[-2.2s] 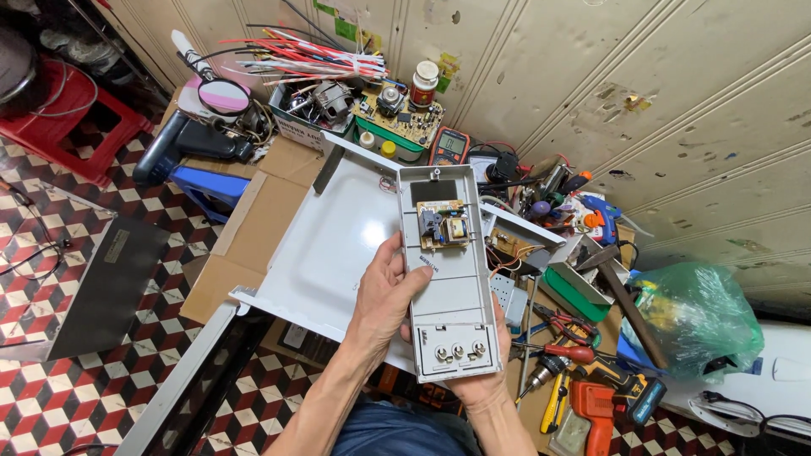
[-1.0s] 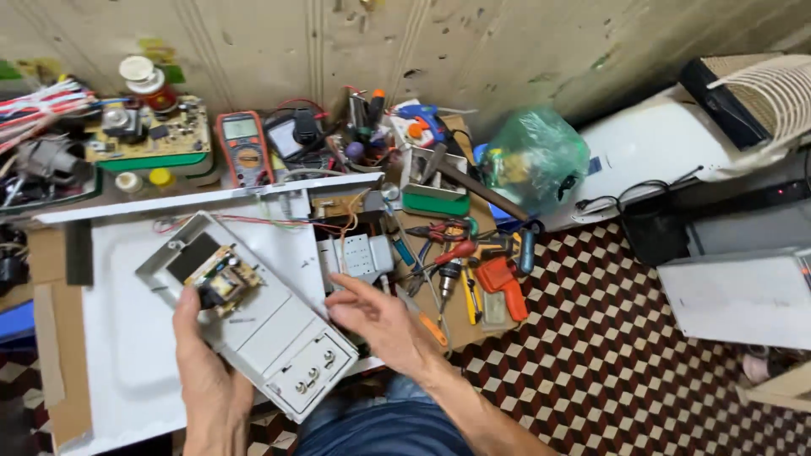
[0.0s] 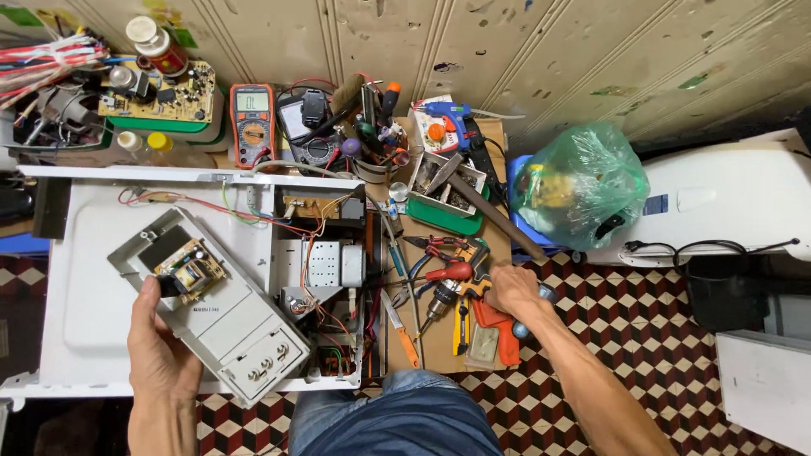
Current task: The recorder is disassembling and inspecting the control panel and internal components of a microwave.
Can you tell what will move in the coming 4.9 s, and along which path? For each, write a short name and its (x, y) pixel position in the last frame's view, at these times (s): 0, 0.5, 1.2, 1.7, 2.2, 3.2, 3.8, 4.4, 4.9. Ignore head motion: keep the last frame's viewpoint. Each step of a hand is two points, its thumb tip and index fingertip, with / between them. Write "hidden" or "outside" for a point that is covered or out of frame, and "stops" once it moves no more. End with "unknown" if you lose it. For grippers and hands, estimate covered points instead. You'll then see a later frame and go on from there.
gray microwave control panel with circuit board: (209, 304) (125, 313) (119, 291) (103, 291) stops
yellow and black cordless drill: (471, 271) (517, 274) (324, 288) (101, 297) (118, 285) (87, 294) (77, 290) (60, 293) (145, 323)
left hand: (154, 282)/(173, 271) (52, 337)/(75, 303) (104, 326)/(135, 301) (44, 334)/(39, 315) (109, 318)/(81, 287) (111, 323)/(83, 285) (107, 322)/(81, 288) (113, 301)/(100, 292) (31, 335)/(12, 329)
right hand: (497, 292)/(500, 285) (526, 322)/(551, 297) (297, 334)/(304, 302) (70, 344)/(66, 300) (78, 331)/(104, 297) (56, 340)/(69, 286) (56, 326)/(49, 262) (16, 347)/(46, 261) (101, 376)/(123, 339)

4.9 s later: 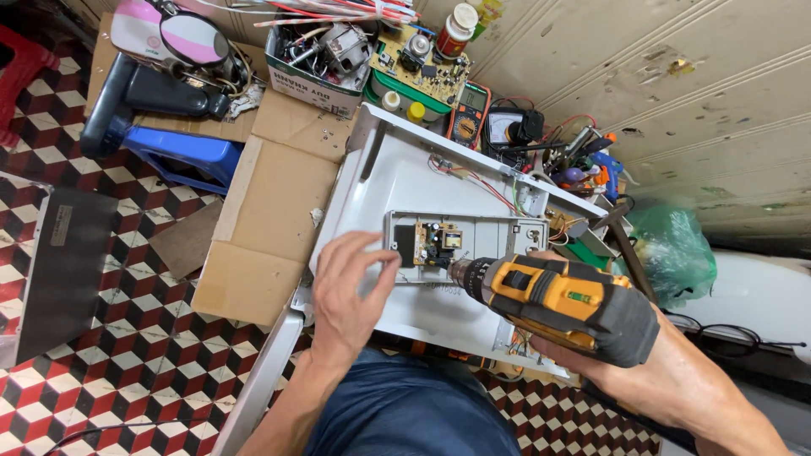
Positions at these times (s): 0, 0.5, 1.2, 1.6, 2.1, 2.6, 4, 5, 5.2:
yellow and black cordless drill: (564, 304) (631, 326) (544, 301) (521, 288) (519, 286) (513, 287) (519, 290) (631, 379) (580, 320)
left hand: (392, 264)/(386, 253) (478, 318)/(480, 312) (382, 265)/(378, 248) (400, 274)/(393, 244) (402, 273)/(396, 241) (402, 271)/(394, 239) (404, 266)/(393, 246) (416, 277)/(409, 268) (467, 316)/(461, 305)
right hand: (535, 344)/(526, 309) (599, 366)/(597, 315) (525, 355)/(511, 313) (499, 333)/(498, 298) (493, 330)/(496, 298) (491, 320)/(489, 287) (486, 342)/(481, 303) (618, 370)/(612, 357) (569, 322)/(565, 308)

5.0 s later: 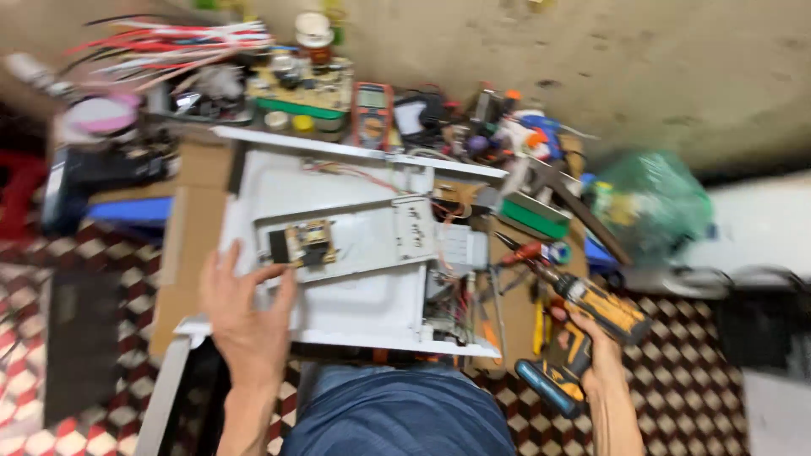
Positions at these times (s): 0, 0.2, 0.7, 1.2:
yellow and black cordless drill: (593, 319) (539, 279) (510, 267) (491, 275)
left hand: (290, 278)/(277, 270) (345, 298)/(334, 288) (375, 298)/(369, 291) (275, 265)/(251, 207)
right hand: (573, 313)/(569, 303) (526, 284)/(522, 272) (502, 274)/(497, 273) (493, 232)/(500, 217)

